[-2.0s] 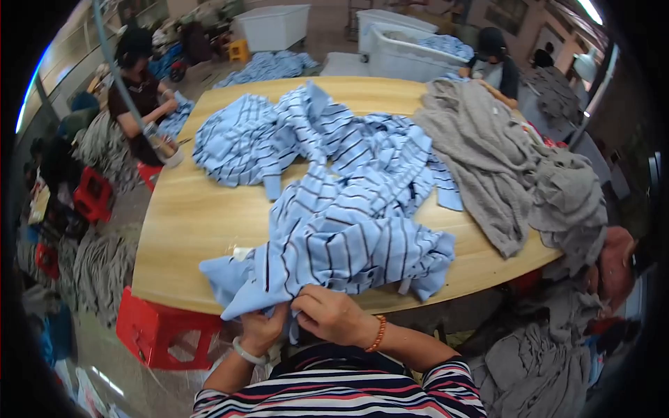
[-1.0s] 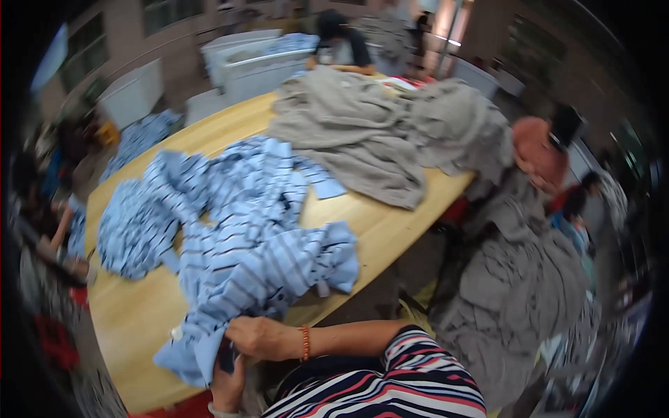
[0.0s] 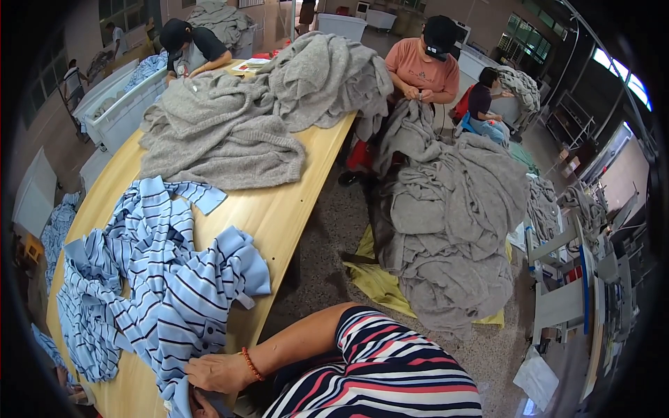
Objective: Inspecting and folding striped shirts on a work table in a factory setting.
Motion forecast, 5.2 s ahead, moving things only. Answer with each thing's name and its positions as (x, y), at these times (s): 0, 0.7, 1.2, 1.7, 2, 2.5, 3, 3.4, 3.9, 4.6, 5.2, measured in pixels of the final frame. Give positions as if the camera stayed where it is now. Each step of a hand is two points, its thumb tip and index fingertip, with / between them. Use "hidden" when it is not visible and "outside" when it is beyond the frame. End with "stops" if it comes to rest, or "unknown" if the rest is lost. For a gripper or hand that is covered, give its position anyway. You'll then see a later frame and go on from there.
light blue striped shirt: (186, 308) (187, 312) (129, 332) (246, 266) (279, 272) (197, 321) (342, 204) (97, 141) hidden hidden hidden
light blue striped shirt: (150, 301) (150, 301) (150, 301) (150, 301) (150, 301) (150, 301) (150, 301) (150, 301) (150, 301) (180, 297) (94, 313)
left hand: (195, 388)/(185, 382) (182, 406)/(171, 395) (203, 411)/(152, 411) (281, 313)/(248, 274) (271, 337)/(244, 308) (207, 369)/(176, 356) (202, 358)/(167, 352) (200, 357)/(165, 352) (190, 360)/(162, 360) (164, 337)/(156, 330) unknown
right hand: (207, 385)/(202, 381) (201, 398)/(194, 383) (155, 350)/(127, 319) (286, 310)/(238, 279) (334, 257)/(316, 228) (229, 300)/(199, 286) (375, 187)/(363, 175) (96, 109)/(74, 96) (166, 280)/(137, 270) (180, 257)/(161, 254) (105, 135)/(89, 126)

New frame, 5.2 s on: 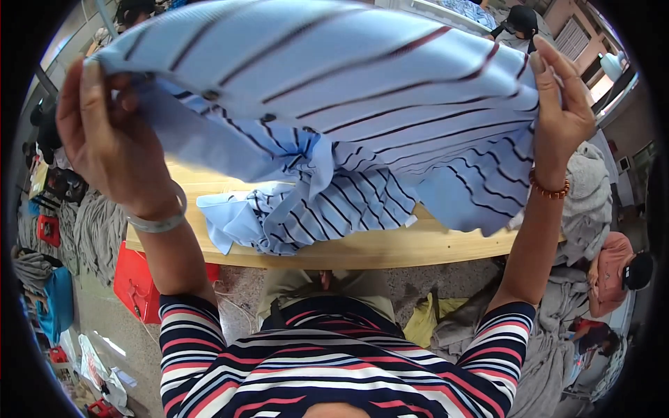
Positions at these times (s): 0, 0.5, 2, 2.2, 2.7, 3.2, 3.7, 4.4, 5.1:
light blue striped shirt: (340, 94) (369, 184) (389, 171) (390, 169) (391, 172) (396, 173) (391, 178) stops
left hand: (100, 72)/(93, 58) (324, 244)/(324, 220) (362, 219)/(367, 195) (360, 221)/(363, 206) (349, 225)/(354, 215) (365, 199)/(368, 201) (366, 215)/(371, 213) (355, 222)/(358, 220) (354, 222)/(357, 226)
right hand: (538, 65)/(541, 45) (434, 183)/(435, 171) (372, 209)/(368, 195) (373, 213)/(369, 199) (370, 228)/(372, 225) (372, 230)/(372, 224) (378, 227)/(378, 212) (376, 229)/(371, 218) (374, 227)/(371, 223)

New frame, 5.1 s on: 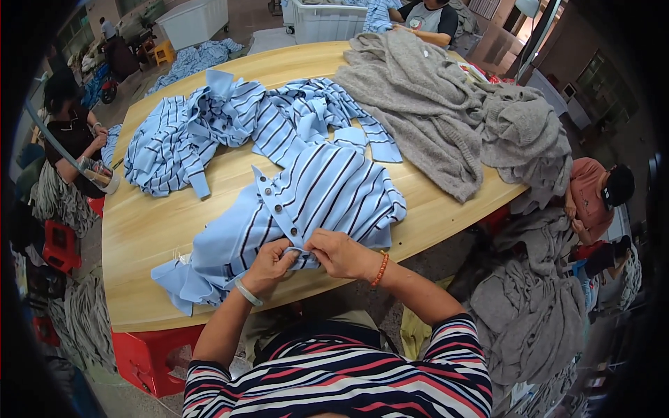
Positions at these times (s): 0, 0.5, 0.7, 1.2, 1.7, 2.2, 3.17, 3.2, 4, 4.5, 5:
left hand: (296, 253)/(301, 255) (284, 263)/(280, 262) (275, 268)/(273, 267) (289, 277)/(289, 274) (285, 279)/(284, 273) (286, 234)/(287, 234) (296, 257)/(299, 256) (297, 259)/(299, 257) (291, 262)/(281, 268) stops
right hand: (315, 252)/(311, 249) (315, 253)/(323, 250) (303, 256)/(301, 249) (298, 254)/(299, 261) (299, 278)/(301, 273) (304, 279)/(302, 275) (309, 267)/(303, 253) (309, 266)/(303, 253) (309, 261)/(301, 257) (311, 267)/(304, 264) (312, 262)/(308, 260)

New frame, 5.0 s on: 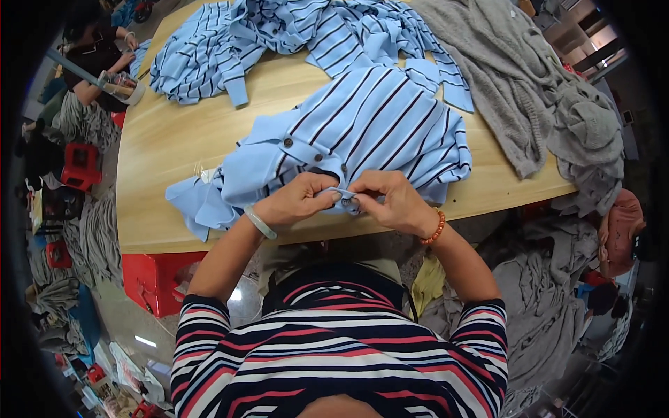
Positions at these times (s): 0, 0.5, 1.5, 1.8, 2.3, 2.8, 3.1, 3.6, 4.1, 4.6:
light blue striped shirt: (366, 136) (363, 139) (362, 145) (357, 141) (363, 145) (356, 144) (363, 140) (363, 143) (356, 139) (354, 145)
left hand: (339, 198)/(322, 205) (310, 216)/(308, 213) (334, 180)/(342, 180) (347, 205)/(330, 213) (360, 211)/(349, 208) (343, 218)/(339, 208) (341, 216)/(331, 213) (334, 223)/(327, 214) (312, 214)/(313, 218) (313, 229)/(313, 226)
right hand: (358, 199)/(353, 196) (354, 203)/(353, 196) (353, 234)/(347, 227) (358, 221)/(353, 215) (364, 214)/(364, 199) (356, 219)/(353, 207) (360, 215)/(352, 208) (345, 224)/(352, 217) (351, 203)/(348, 194) (330, 212)/(326, 214)

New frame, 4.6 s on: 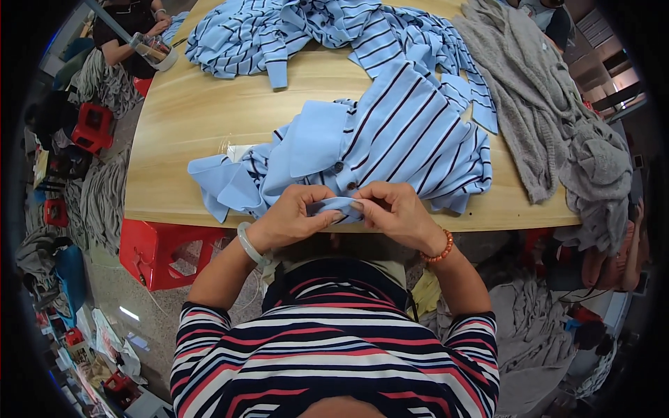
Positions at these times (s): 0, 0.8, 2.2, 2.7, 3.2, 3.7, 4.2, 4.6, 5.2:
light blue striped shirt: (392, 141) (396, 145) (398, 139) (408, 145) (408, 145) (410, 141) (399, 147) (401, 145) (408, 148)
left hand: (340, 216)/(339, 214) (332, 225)/(331, 215) (346, 192)/(349, 194) (340, 192)/(341, 191) (343, 195)/(341, 199) (353, 205)/(349, 203) (351, 201)/(344, 204) (323, 207)/(329, 203) (315, 223)/(320, 213)
right hand: (359, 202)/(354, 204) (345, 223)/(349, 219) (360, 219)/(362, 213) (354, 214)/(358, 207) (361, 214)/(361, 200) (363, 214)/(363, 203) (375, 209)/(369, 201) (371, 202)/(374, 202) (333, 224)/(337, 219)

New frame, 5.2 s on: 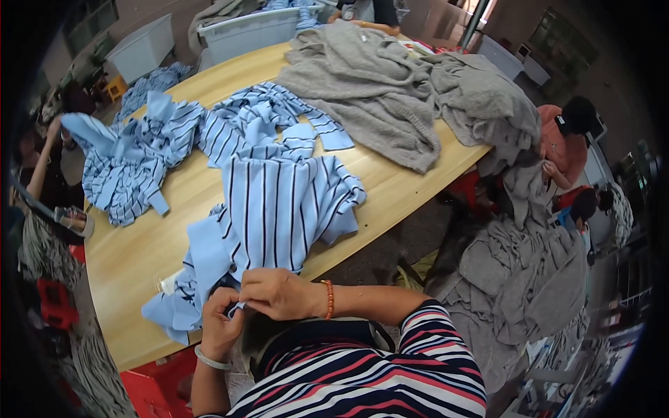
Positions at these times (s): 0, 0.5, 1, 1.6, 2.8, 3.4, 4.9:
light blue striped shirt: (274, 214) (275, 219) (270, 219) (266, 216) (261, 220) (268, 217) (270, 211)
left hand: (244, 309)/(243, 300) (238, 292)/(241, 278) (247, 291)/(244, 283) (247, 278)/(249, 271) (260, 304)/(253, 289) (255, 290)/(254, 280) (256, 281)/(254, 276)
right hand: (250, 303)/(249, 298) (256, 310)/(256, 304) (264, 299)/(257, 293) (264, 286)/(252, 274) (271, 286)/(258, 275) (267, 285)/(263, 276) (271, 279)/(265, 272)

